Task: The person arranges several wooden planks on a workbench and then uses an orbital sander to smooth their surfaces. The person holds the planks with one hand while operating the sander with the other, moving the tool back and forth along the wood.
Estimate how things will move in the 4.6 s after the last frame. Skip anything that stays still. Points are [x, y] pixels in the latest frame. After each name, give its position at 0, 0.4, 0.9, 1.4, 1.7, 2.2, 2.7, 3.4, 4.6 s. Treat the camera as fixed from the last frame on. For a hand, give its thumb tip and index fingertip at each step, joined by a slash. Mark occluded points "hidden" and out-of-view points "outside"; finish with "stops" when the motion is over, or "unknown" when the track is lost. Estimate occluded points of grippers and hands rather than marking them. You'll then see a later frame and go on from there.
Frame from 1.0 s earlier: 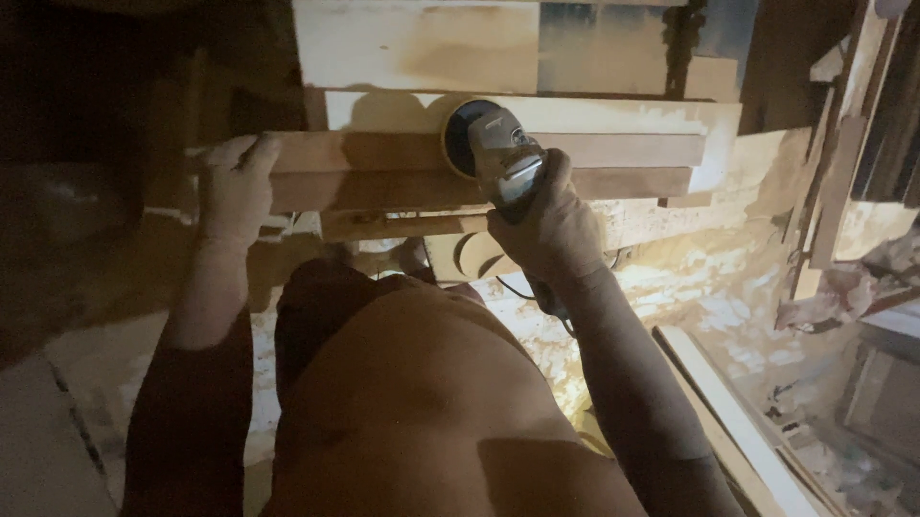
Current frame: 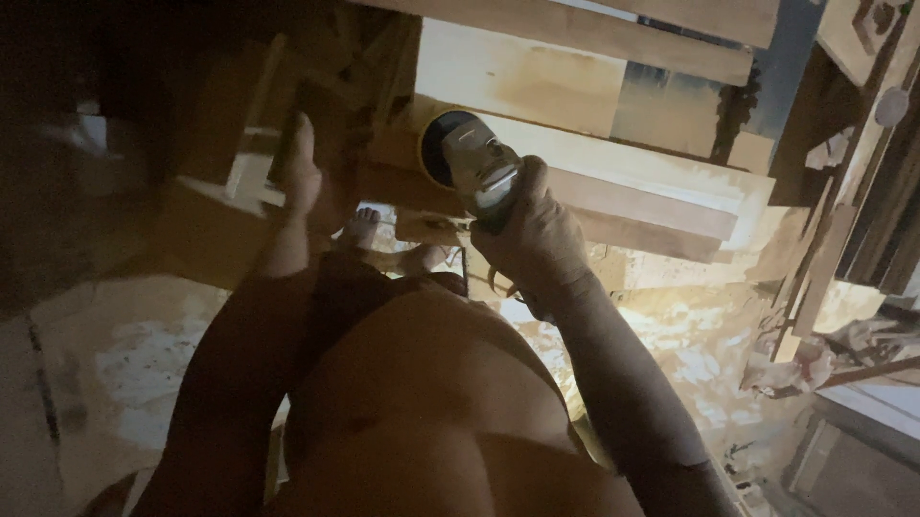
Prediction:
handheld power sander with round disc: [482, 172] [458, 163] [427, 160] [448, 163] [433, 165] [535, 180] [520, 183] [664, 212] [745, 369]
narrow reddish-brown wooden plank: [558, 188] [542, 185] [536, 182] [540, 185] [545, 182] [577, 177] [585, 180] [632, 189] [768, 225]
left hand: [312, 137]/[322, 114] [292, 131]/[345, 125] [294, 116]/[352, 109] [310, 125]/[357, 120] [319, 116]/[358, 115] [319, 124]/[309, 112] [382, 151]/[364, 132] [391, 144]/[385, 144] [583, 196]/[571, 176]
right hand: [480, 227]/[522, 177] [453, 214]/[495, 160] [428, 209]/[465, 156] [450, 218]/[487, 169] [441, 220]/[473, 165] [521, 228]/[568, 191] [510, 228]/[558, 195] [638, 242]/[686, 228] [760, 360]/[766, 354]

